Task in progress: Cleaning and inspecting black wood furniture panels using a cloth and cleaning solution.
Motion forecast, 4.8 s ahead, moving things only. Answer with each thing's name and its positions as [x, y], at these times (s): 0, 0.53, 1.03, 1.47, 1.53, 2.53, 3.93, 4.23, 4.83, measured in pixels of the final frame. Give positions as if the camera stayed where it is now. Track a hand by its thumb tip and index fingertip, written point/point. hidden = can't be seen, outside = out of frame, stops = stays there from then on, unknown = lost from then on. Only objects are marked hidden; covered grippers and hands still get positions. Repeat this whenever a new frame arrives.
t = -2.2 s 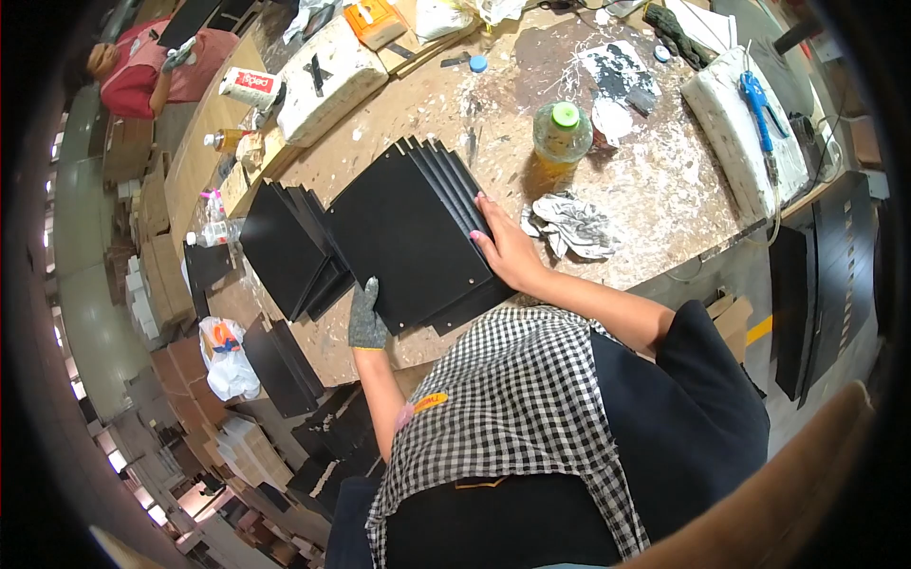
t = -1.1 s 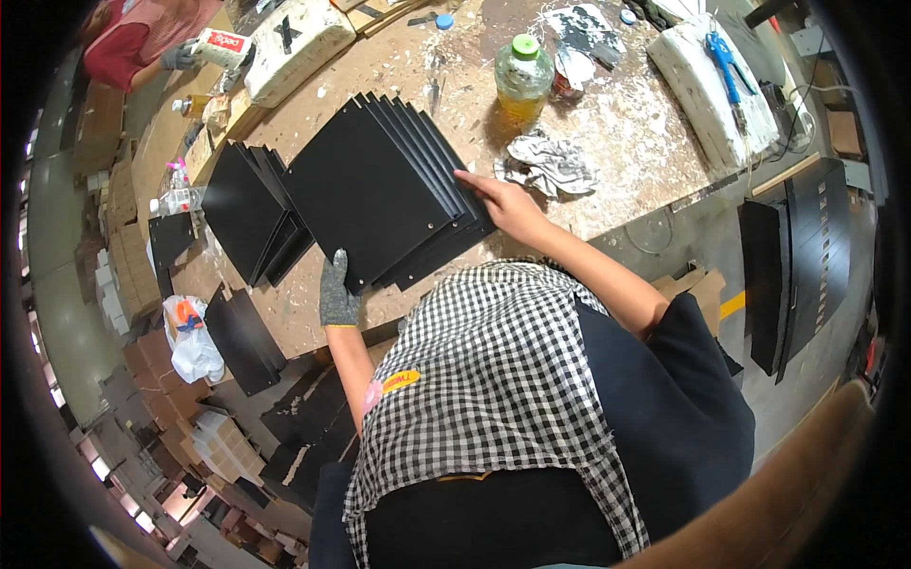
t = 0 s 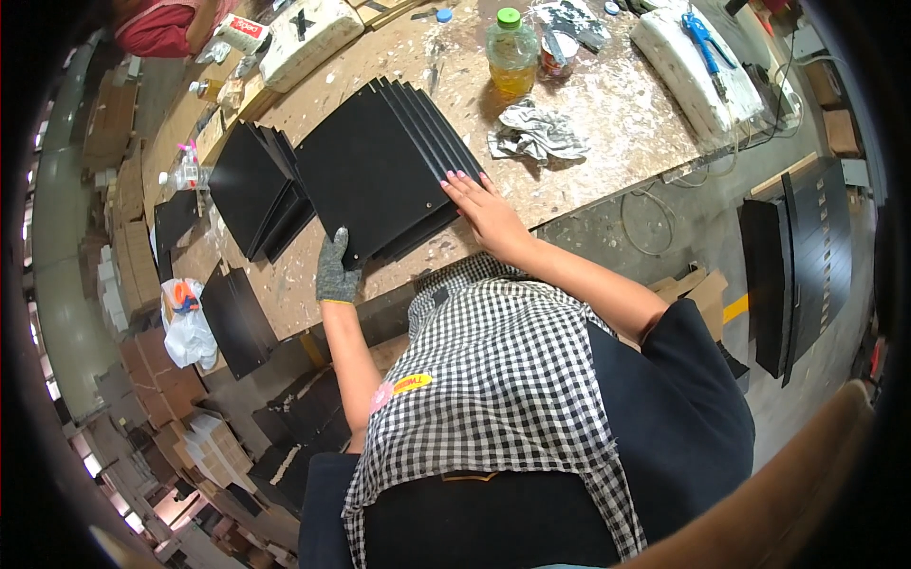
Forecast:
small gray sanding pad: [591, 37] [591, 37] [591, 37] [591, 37] [591, 37] outside [412, 133] [384, 81] [468, 199]
left hand: [344, 230]/[346, 218] [345, 233]/[346, 220] [326, 210]/[341, 199] [330, 225]/[328, 212] [325, 236]/[318, 223] [353, 119]/[336, 108] [370, 93]/[363, 95] stops
right hand: [465, 210]/[446, 183] [479, 175]/[465, 150] [431, 113]/[426, 100] [452, 127]/[446, 108] [485, 114]/[481, 95] outside [423, 145]/[411, 129] [392, 91]/[384, 78] [484, 213]/[469, 198]

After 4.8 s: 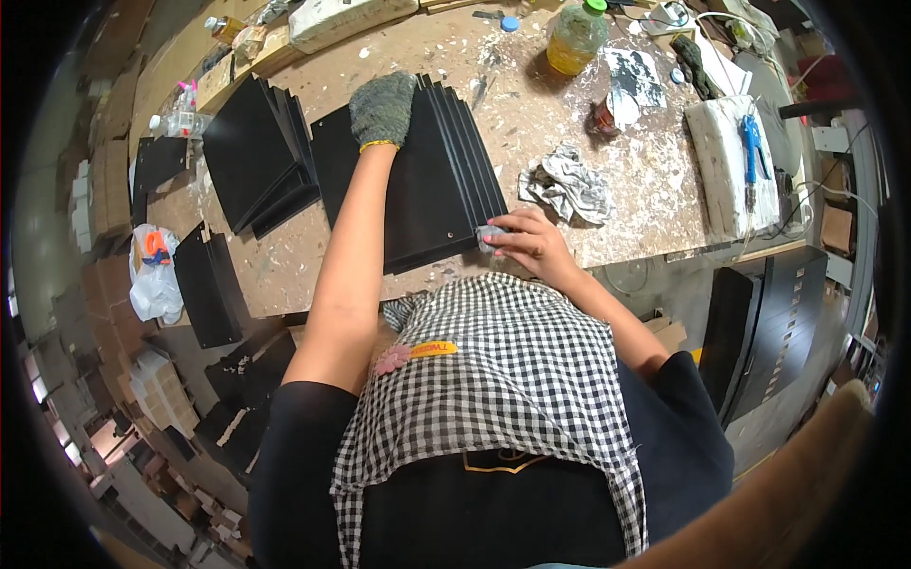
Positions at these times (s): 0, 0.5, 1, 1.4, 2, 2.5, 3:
small gray sanding pad: [488, 238] [464, 149] [445, 94] [491, 227] [456, 102] [473, 147] [508, 214]
right hand: [500, 254]/[490, 237] [469, 165]/[461, 148] [451, 110]/[447, 94] [500, 241]/[488, 227] [461, 119]/[454, 104] [481, 163]/[473, 143] [511, 228]/[506, 210]

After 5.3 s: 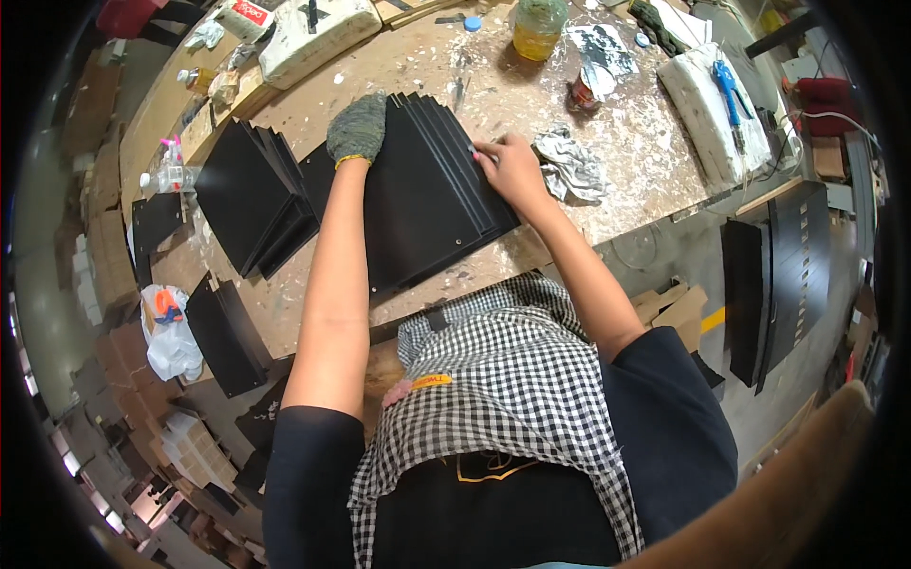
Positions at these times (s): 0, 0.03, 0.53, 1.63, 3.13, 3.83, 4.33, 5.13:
small gray sanding pad: [474, 151] [482, 159] [479, 142] [530, 228] [509, 211] [416, 95] [490, 189] [441, 143]
right hand: [480, 158]/[478, 148] [486, 166]/[484, 155] [482, 152]/[479, 140] [532, 240]/[530, 220] [520, 225]/[512, 210] [425, 108]/[416, 95] [500, 206]/[488, 194] [457, 158]/[442, 148]

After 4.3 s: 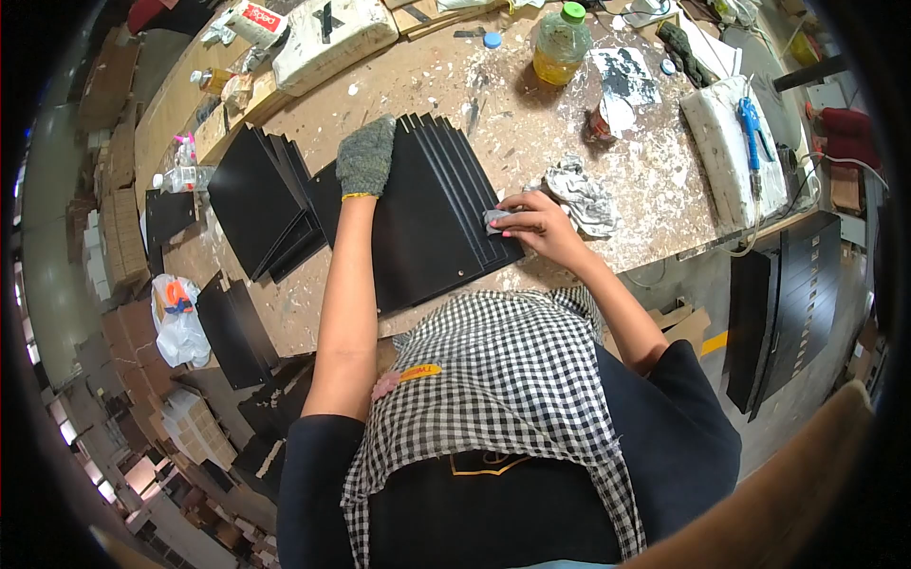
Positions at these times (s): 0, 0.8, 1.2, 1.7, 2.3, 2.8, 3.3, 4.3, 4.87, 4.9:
small gray sanding pad: [495, 220] [449, 173] [445, 175] [427, 107] [641, 82] [635, 94] stops
stained white cloth: [579, 196] [579, 196] [579, 196] [579, 196] [579, 196] [555, 199] [418, 140] [399, 134] [577, 166] [587, 126]
right hand: [504, 236]/[493, 225] [464, 187]/[450, 177] [464, 188]/[449, 178] [437, 118]/[426, 107] [637, 82]/[643, 73] [572, 213]/[570, 192] [433, 147]/[432, 132] [428, 141]/[408, 126] [604, 147]/[600, 136] [614, 119]/[610, 109]

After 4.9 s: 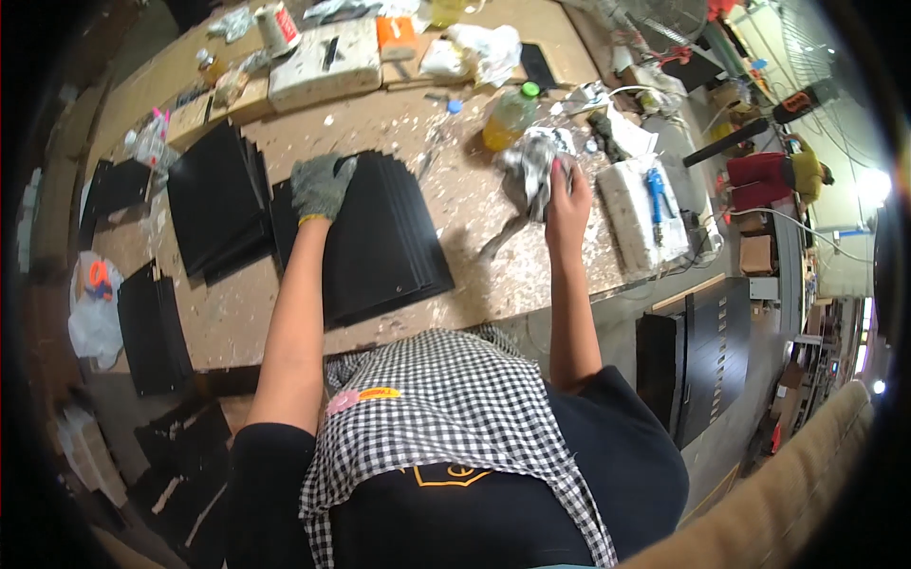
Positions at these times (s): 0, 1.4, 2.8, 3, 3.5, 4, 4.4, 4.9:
stained white cloth: [532, 171] [537, 160] [411, 190] [432, 245] [423, 199] [439, 241] [415, 161] [425, 187]
green-capped bottle of yellow liquid: [510, 117] [575, 117] [492, 130] stops
right hand: [553, 169]/[550, 162] [565, 130]/[551, 123] [401, 209]/[401, 185] [421, 264]/[419, 239] [407, 212]/[411, 197] [433, 261]/[430, 241] [406, 176]/[409, 162] [411, 202]/[416, 186]

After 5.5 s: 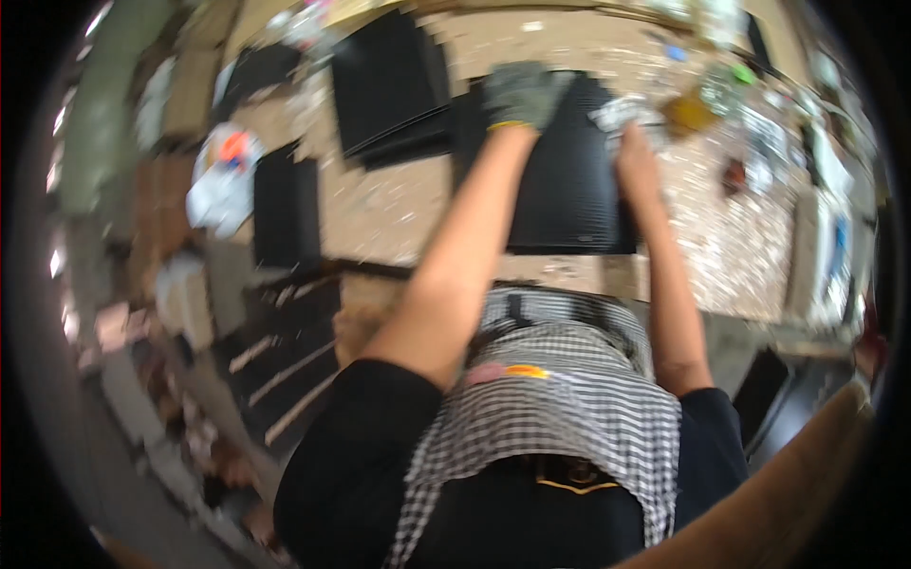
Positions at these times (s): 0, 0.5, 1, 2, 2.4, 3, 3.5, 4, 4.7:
stack of black wood panels: [552, 171] [554, 167] [558, 172] [548, 166] [537, 169] [536, 173] [527, 166] [526, 165] [533, 160]
stained white cloth: [623, 117] [636, 210] [643, 234] [633, 273] [588, 187] [581, 126] [629, 264] [634, 225] [696, 254]
left hand: [568, 81]/[544, 78] [561, 76]/[539, 68] [566, 78]/[543, 72] [551, 74]/[530, 62] [554, 78]/[533, 69] [548, 74]/[530, 68] [529, 66]/[510, 61] [529, 68]/[509, 63] [423, 160]/[421, 141]
right hand: [627, 139]/[627, 135] [632, 220]/[639, 197] [635, 256]/[636, 231] [629, 272]/[632, 253] [592, 193]/[592, 181] [582, 122]/[584, 113] [624, 269]/[634, 248] [597, 192]/[602, 168] [673, 207]/[684, 186]

